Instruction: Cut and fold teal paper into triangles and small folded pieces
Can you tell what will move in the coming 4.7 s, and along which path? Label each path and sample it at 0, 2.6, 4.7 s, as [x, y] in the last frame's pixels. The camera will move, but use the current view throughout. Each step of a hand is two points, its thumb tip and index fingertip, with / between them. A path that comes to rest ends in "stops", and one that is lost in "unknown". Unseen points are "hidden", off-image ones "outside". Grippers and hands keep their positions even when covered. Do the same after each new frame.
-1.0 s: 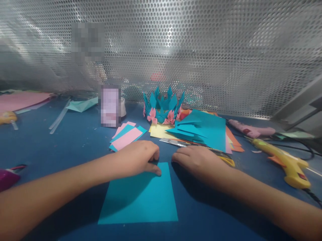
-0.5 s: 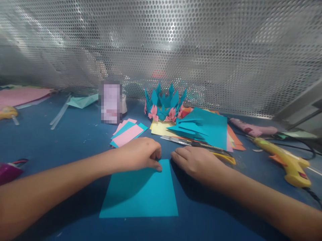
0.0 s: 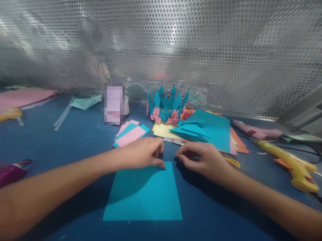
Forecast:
teal square paper sheet: [144, 191] [142, 192] [153, 194]
left hand: [165, 170]/[159, 156] [154, 174]/[145, 166] [172, 210]/[186, 153]
right hand: [181, 156]/[179, 159] [159, 147]/[158, 151] [252, 235]/[220, 213]

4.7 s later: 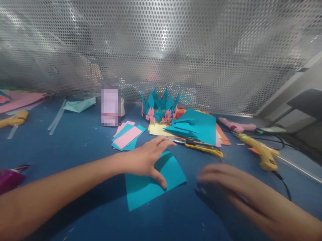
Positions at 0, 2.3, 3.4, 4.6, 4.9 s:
teal square paper sheet: [152, 179] [165, 157] [170, 146] [166, 147] [166, 147]
left hand: [168, 188]/[177, 145] [162, 148]/[167, 136] [168, 158]/[163, 156] [155, 146]/[163, 150] [155, 146]/[162, 150]
right hand: [222, 196]/[203, 187] [197, 143]/[191, 135] [184, 145]/[178, 143] [176, 155]/[169, 155] [176, 157]/[166, 156]

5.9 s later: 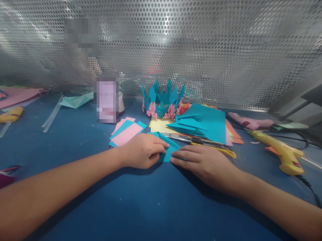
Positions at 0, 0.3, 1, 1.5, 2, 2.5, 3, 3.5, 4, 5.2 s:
teal square paper sheet: [169, 147] [170, 148] [172, 150] [174, 151] [176, 150] [177, 152] [193, 183] [196, 186] stops
left hand: [157, 152]/[165, 155] [165, 155]/[166, 155] [166, 155]/[171, 154] [167, 155]/[171, 151] [168, 156]/[177, 142] [172, 139]/[171, 140] [188, 150]/[180, 143] [181, 143]/[180, 145] [180, 144]/[179, 144] [174, 138]/[178, 140]
right hand: [184, 164]/[170, 161] [184, 164]/[170, 162] [183, 162]/[174, 158] [180, 159]/[180, 158] [189, 154]/[189, 152] [194, 146]/[199, 126] [188, 159]/[200, 171] [185, 160]/[209, 168] [184, 161]/[209, 166] [183, 159]/[200, 170]

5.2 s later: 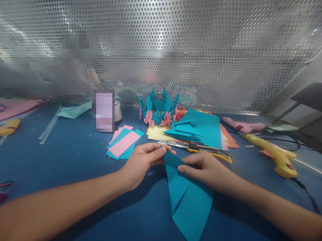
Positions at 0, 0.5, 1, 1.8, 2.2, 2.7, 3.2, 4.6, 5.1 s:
teal square paper sheet: [188, 194] [187, 195] [188, 194] [189, 204] [189, 215] [193, 185] [207, 168] [178, 173] [170, 184]
left hand: [167, 148]/[171, 149] [162, 140]/[167, 142] [168, 145]/[164, 150] [180, 163]/[168, 168] [188, 178]/[175, 181] [183, 177]/[174, 181] [173, 165]/[164, 172] [159, 141]/[154, 134] [159, 158]/[167, 164]
right hand: [177, 168]/[194, 178] [177, 169]/[192, 182] [178, 168]/[198, 177] [180, 160]/[190, 172] [178, 165]/[184, 174] [194, 141]/[203, 152] [210, 132]/[216, 139] [193, 168]/[175, 168] [180, 180]/[167, 179]

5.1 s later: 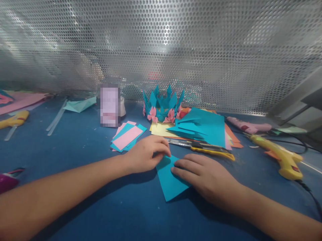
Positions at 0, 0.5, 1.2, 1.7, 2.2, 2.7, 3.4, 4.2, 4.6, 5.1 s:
teal square paper sheet: [174, 177] [171, 176] [173, 176] [167, 175] [167, 177] [169, 167] stops
left hand: [164, 152]/[172, 158] [161, 157]/[163, 160] [162, 163]/[170, 155] [164, 156]/[166, 158] [168, 169]/[169, 161] [166, 160]/[168, 158] [168, 164]/[170, 161] [167, 163]/[171, 165] [171, 166]/[169, 162] [169, 166]/[169, 163]
right hand: [185, 174]/[172, 173] [180, 194]/[170, 177] [195, 181]/[173, 175] [184, 179]/[173, 182] [187, 176]/[175, 180] [179, 164]/[180, 168] [177, 159]/[177, 154] [179, 160]/[173, 161] [179, 159]/[172, 161] [181, 161]/[175, 160]

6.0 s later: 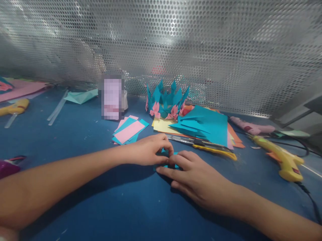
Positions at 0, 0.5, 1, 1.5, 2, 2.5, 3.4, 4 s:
teal square paper sheet: [169, 161] [170, 161] [167, 162] [166, 162] [167, 162] [167, 162] [169, 162] [176, 162]
left hand: [172, 161]/[171, 158] [169, 163]/[171, 160] [160, 154]/[168, 157] [160, 154]/[169, 158] [160, 159]/[169, 158] [158, 170]/[169, 160] [161, 172]/[177, 160] [161, 171]/[178, 160]
right hand: [172, 182]/[157, 172] [181, 175]/[169, 173] [171, 183]/[157, 168] [172, 181]/[155, 167] [173, 181]/[155, 169] [179, 182]/[161, 173] [184, 181]/[168, 170] [198, 174]/[188, 177]

